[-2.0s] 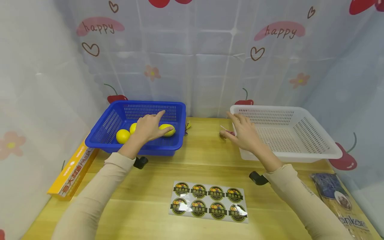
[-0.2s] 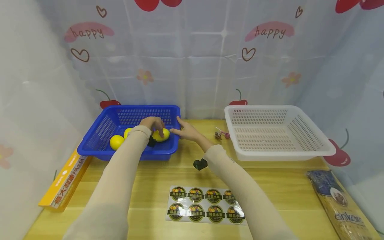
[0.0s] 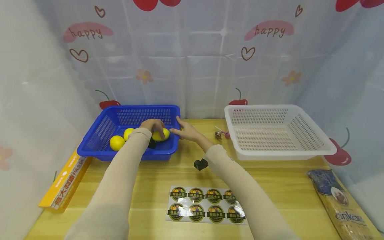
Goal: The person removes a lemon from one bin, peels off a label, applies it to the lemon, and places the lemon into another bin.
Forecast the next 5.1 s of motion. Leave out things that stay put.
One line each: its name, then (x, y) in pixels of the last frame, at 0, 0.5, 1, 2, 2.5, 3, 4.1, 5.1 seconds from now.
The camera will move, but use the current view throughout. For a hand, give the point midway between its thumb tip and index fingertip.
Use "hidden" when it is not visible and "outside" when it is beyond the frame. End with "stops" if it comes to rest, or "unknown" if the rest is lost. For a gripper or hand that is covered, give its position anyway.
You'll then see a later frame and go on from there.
yellow lemon: (161, 135) (159, 128) (158, 121) (198, 159) (203, 164) (203, 166) (206, 164) (206, 164)
white sheet of round labels: (205, 205) (205, 205) (205, 205) (205, 205) (205, 205) (206, 205) (197, 200) (191, 196)
round black and gold label: (230, 197) (230, 197) (230, 197) (230, 197) (230, 197) (231, 196) (222, 183) (208, 180)
round black and gold label: (213, 196) (213, 196) (213, 196) (213, 196) (213, 196) (213, 196) (203, 189) (189, 188)
left hand: (167, 133) (165, 128) (164, 120) (202, 159) (207, 162) (209, 161) (217, 171) (210, 175)
right hand: (175, 122) (175, 122) (177, 127) (225, 178) (230, 192) (232, 197) (227, 184) (213, 174)

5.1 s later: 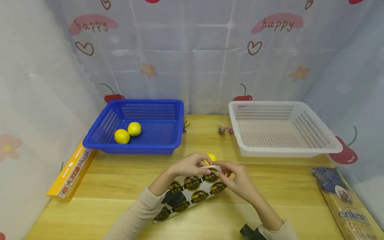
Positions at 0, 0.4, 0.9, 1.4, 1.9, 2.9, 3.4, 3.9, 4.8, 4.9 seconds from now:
white sheet of round labels: (193, 191) (193, 191) (193, 190) (192, 186) (191, 187) (199, 196) (197, 201) stops
round black and gold label: (211, 175) (210, 176) (210, 176) (210, 175) (211, 177) (226, 181) (230, 175) (227, 164) (227, 159) (228, 159)
round black and gold label: (192, 183) (192, 184) (192, 182) (191, 180) (193, 182) (204, 187) (204, 191) stops
left hand: (213, 171) (213, 169) (213, 168) (215, 164) (216, 164) (224, 177) (213, 157) (214, 160) (217, 161) (216, 158)
right hand: (216, 169) (215, 171) (217, 172) (216, 172) (217, 175) (236, 183) (239, 176) (235, 165) (235, 159) (236, 159)

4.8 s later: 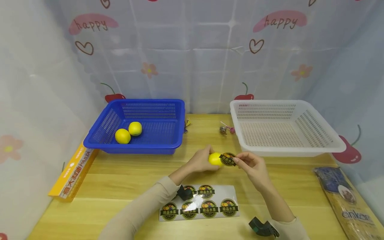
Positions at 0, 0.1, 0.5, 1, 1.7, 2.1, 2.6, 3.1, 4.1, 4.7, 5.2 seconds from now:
yellow lemon: (215, 159) (215, 159) (209, 148) (207, 139) (209, 139) (209, 140) (209, 140) (212, 137) (213, 137) stops
round black and gold label: (228, 159) (229, 159) (228, 153) (221, 141) (212, 139) (212, 140) (212, 141) (213, 135) (213, 135) (214, 137) (217, 134)
left hand: (218, 161) (218, 158) (211, 143) (210, 132) (209, 129) (213, 133) (212, 133) (213, 128) (209, 126) (214, 131) (215, 131)
right hand: (237, 160) (238, 160) (237, 154) (228, 139) (219, 137) (218, 138) (218, 137) (216, 131) (221, 128) (222, 129) (217, 135)

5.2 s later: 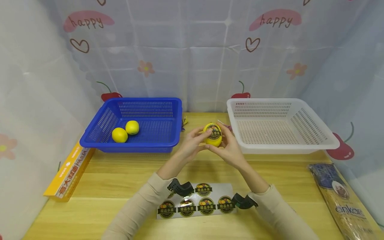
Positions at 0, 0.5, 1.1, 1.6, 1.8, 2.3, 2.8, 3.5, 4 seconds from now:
yellow lemon: (212, 135) (233, 118) (240, 114) (244, 112) (246, 111) (242, 118) (242, 120) (246, 119) (247, 120)
yellow lemon: (132, 127) (132, 127) (132, 127) (132, 127) (132, 127) (132, 127) (135, 126) (142, 116) (161, 109)
round black and gold label: (214, 132) (235, 115) (241, 111) (244, 108) (245, 107) (241, 114) (240, 117) (248, 115) hidden
left hand: (212, 129) (193, 123) (141, 117) (138, 112) (140, 108) (145, 117) (140, 128) (150, 115) (168, 108)
right hand: (214, 133) (232, 118) unknown

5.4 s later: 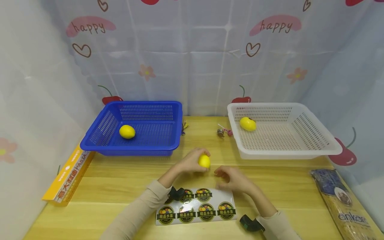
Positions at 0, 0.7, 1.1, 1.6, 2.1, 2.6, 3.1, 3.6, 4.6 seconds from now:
white sheet of round labels: (196, 205) (198, 207) (198, 205) (198, 201) (191, 184) (192, 187) stops
round black and gold label: (203, 195) (206, 198) (207, 197) (207, 192) (204, 176) (206, 176) (206, 177) stops
left hand: (210, 164) (212, 162) (206, 161) (206, 171) (205, 174) (206, 171) (208, 171) (208, 171) (202, 184)
right hand: (217, 180) (214, 193) (217, 196) (216, 189) (212, 167) (209, 171) (209, 173) (210, 175) (216, 179)

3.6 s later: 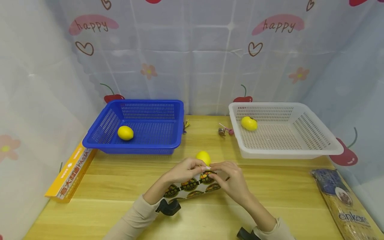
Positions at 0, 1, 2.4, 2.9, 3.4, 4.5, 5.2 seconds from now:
yellow lemon: (203, 159) (203, 159) (206, 156) (209, 143) (210, 142) (209, 139) (210, 138)
round black and gold label: (207, 177) (210, 177) (221, 155) (219, 140) (216, 140) stops
left hand: (209, 170) (203, 183) (210, 156) (212, 142) (212, 142) (215, 139) (216, 136)
right hand: (211, 174) (217, 177) (229, 154) (228, 139) (224, 138) (220, 137) (220, 139)

